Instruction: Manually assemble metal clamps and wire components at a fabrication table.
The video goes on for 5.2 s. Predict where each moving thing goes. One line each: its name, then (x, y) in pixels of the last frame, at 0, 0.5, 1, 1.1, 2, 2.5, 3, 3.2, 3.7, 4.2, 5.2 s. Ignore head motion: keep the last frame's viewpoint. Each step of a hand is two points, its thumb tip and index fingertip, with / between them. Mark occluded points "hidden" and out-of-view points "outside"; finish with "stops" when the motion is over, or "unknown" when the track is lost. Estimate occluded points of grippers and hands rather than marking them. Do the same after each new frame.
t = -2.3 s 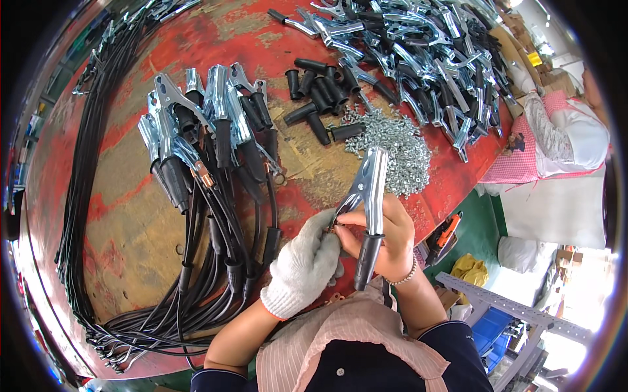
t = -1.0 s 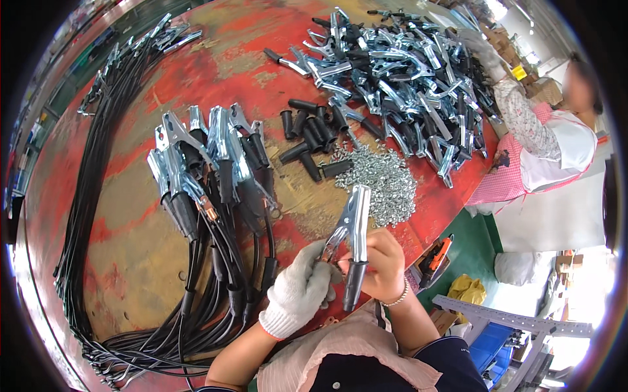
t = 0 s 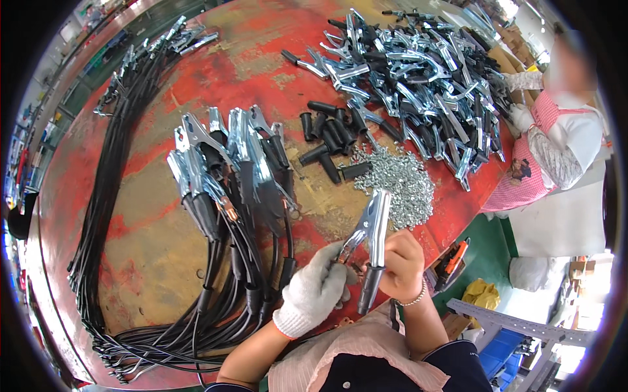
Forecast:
metal clamp with black grip: (371, 235) (217, 167) (221, 158) stops
metal clamp with black grip: hidden hidden (484, 163) (495, 190) (458, 235) (446, 235) (409, 266) (411, 271) (417, 274) stops
black cable with copper lug: (338, 261) (227, 225) (247, 229) stops
black cable with copper lug: hidden hidden (326, 334) (327, 333) (318, 316) (332, 260) (338, 280) (340, 285) (348, 289) (354, 293) (352, 293)
left hand: (339, 270)/(340, 247) (225, 228)/(206, 206) (318, 342)/(318, 327) (323, 343)/(320, 328) (303, 330)/(303, 313) (334, 269)/(331, 265) (351, 283)/(349, 282) (355, 290)/(348, 287) (359, 296)/(352, 297) (366, 298)/(365, 297) (356, 299)/(362, 278)
right hand: (359, 266)/(371, 260) (444, 191)/(455, 176) (483, 168)/(481, 166) (496, 184)/(488, 178) (463, 245)/(454, 224) (446, 258)/(436, 239) (432, 255)/(415, 244) (434, 264)/(412, 249) (439, 271)/(416, 253) stops

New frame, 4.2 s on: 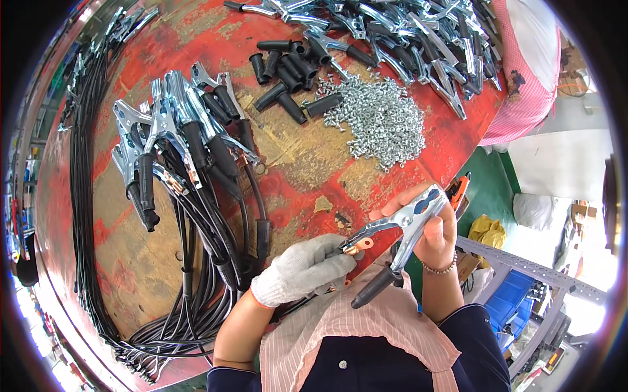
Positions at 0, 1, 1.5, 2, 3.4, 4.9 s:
metal clamp with black grip: (408, 227) (409, 228) (407, 237) (400, 242) (399, 267) (403, 277)
black cable with copper lug: (339, 253) (335, 254) (327, 257) (319, 255) (338, 260) (347, 267)
left hand: (352, 259)/(354, 255) (342, 260)/(344, 234) (344, 259)/(341, 233) (335, 253)/(332, 231) (341, 268)/(339, 259) (349, 277)/(348, 267)
right hand: (437, 223)/(401, 201) (440, 220)/(406, 198) (434, 234)/(409, 210) (429, 245)/(402, 218) (387, 251)/(370, 246) (394, 274)/(371, 254)

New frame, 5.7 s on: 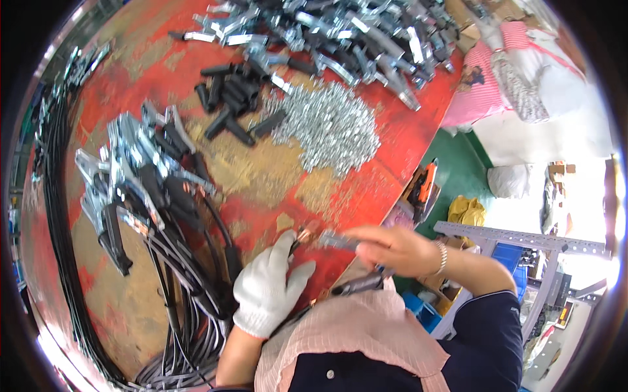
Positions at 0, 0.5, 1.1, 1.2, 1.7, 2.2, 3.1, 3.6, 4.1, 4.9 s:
metal clamp with black grip: (361, 260) (281, 286) (292, 282) (292, 282) (273, 265) (280, 264) (290, 284) (295, 298) (297, 299) (293, 324)
metal clamp with black grip: (400, 86) (400, 86) (400, 86) (400, 86) (400, 86) (397, 82) (336, 234) (319, 256) (325, 255) (310, 286)
left hand: (310, 268)/(297, 240) (267, 263)/(274, 251) (277, 262)/(283, 254) (277, 261)/(284, 254) (271, 255)/(278, 257) (267, 249)/(278, 248) (283, 264)/(294, 259) (278, 275)/(281, 264) (284, 284)/(274, 256) (304, 323)/(289, 294)
right hand: (359, 252)/(342, 241) (287, 271)/(287, 252) (270, 268)/(258, 255) (269, 266)/(256, 252) (367, 79)/(375, 70) (401, 106)/(414, 81) (328, 262)/(341, 206) (309, 287)/(314, 233) (308, 286)/(318, 233) (300, 312)/(308, 259)

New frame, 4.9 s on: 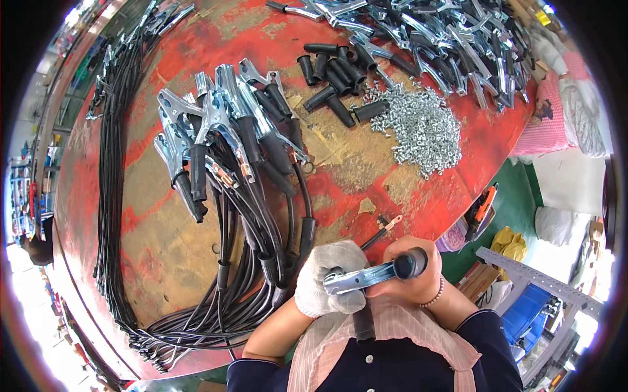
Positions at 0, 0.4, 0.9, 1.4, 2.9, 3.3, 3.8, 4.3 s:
metal clamp with black grip: (357, 306) (357, 311) (364, 333) (372, 339) (382, 332) (371, 295) (339, 255) (326, 283)
metal clamp with black grip: (381, 272) (376, 276) (372, 299) (375, 300) (378, 282) (386, 259) (496, 140) (497, 131)
left hand: (367, 307)/(361, 275) (364, 296)/(363, 281) (357, 306)/(360, 294) (355, 323)/(362, 305) (365, 310)/(378, 293) (370, 293)/(359, 262) (317, 218)/(327, 224) (283, 251)/(310, 220)
right hand: (362, 296)/(386, 246) (360, 298)/(386, 249) (353, 315)/(373, 263) (362, 328)/(365, 276) (381, 319)/(362, 274) (387, 295)/(367, 246) (493, 156)/(504, 142) (338, 304)/(330, 247)

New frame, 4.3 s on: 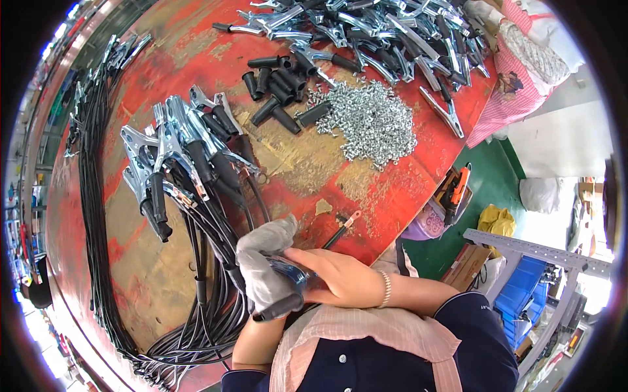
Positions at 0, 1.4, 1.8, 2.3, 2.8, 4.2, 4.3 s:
metal clamp with black grip: (289, 284) (405, 224) (401, 233) (402, 232) (400, 234) (366, 190) (367, 190)
black cable with copper lug: (335, 237) (340, 240) (340, 243) (336, 244) (336, 244) (327, 213) (328, 213)
left hand: (241, 258)/(266, 228) (348, 247)/(342, 242) (353, 248)/(346, 233) (348, 249)/(344, 232) (349, 247)/(346, 232) (330, 221)/(338, 214) (331, 221)/(339, 213)
right hand: (308, 303)/(289, 250) (418, 233)/(408, 192) (405, 251)/(406, 201) (403, 252)/(407, 203) (403, 254)/(405, 206) (375, 161)/(373, 152) (378, 156)/(375, 143)

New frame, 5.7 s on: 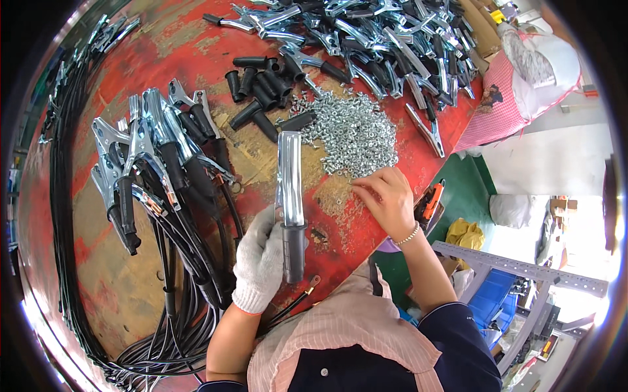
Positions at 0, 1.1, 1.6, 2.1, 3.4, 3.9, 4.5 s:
metal clamp with black grip: (290, 201) (333, 194) (332, 195) (330, 200) (260, 161) stops
metal clamp with black grip: (430, 129) (430, 129) (430, 129) (430, 129) (452, 181) (401, 215) (384, 250)
black cable with copper lug: (275, 230) (302, 221) (302, 222) (301, 227) (243, 232) stops
black cable with copper lug: (292, 305) (292, 305) (292, 305) (292, 305) (284, 287) (295, 249) (306, 259)
left hand: (282, 225)/(285, 208) (301, 232)/(302, 213) (298, 232)/(299, 212) (297, 235)/(298, 218) (278, 300)/(271, 291) (293, 266)/(285, 255) (319, 266)/(313, 260)
right hand: (358, 190)/(361, 184) (309, 221)/(308, 214) (315, 234)/(308, 220) (314, 244)/(305, 223) (446, 203)/(439, 185) (422, 221)/(412, 190) (407, 249)/(391, 225)

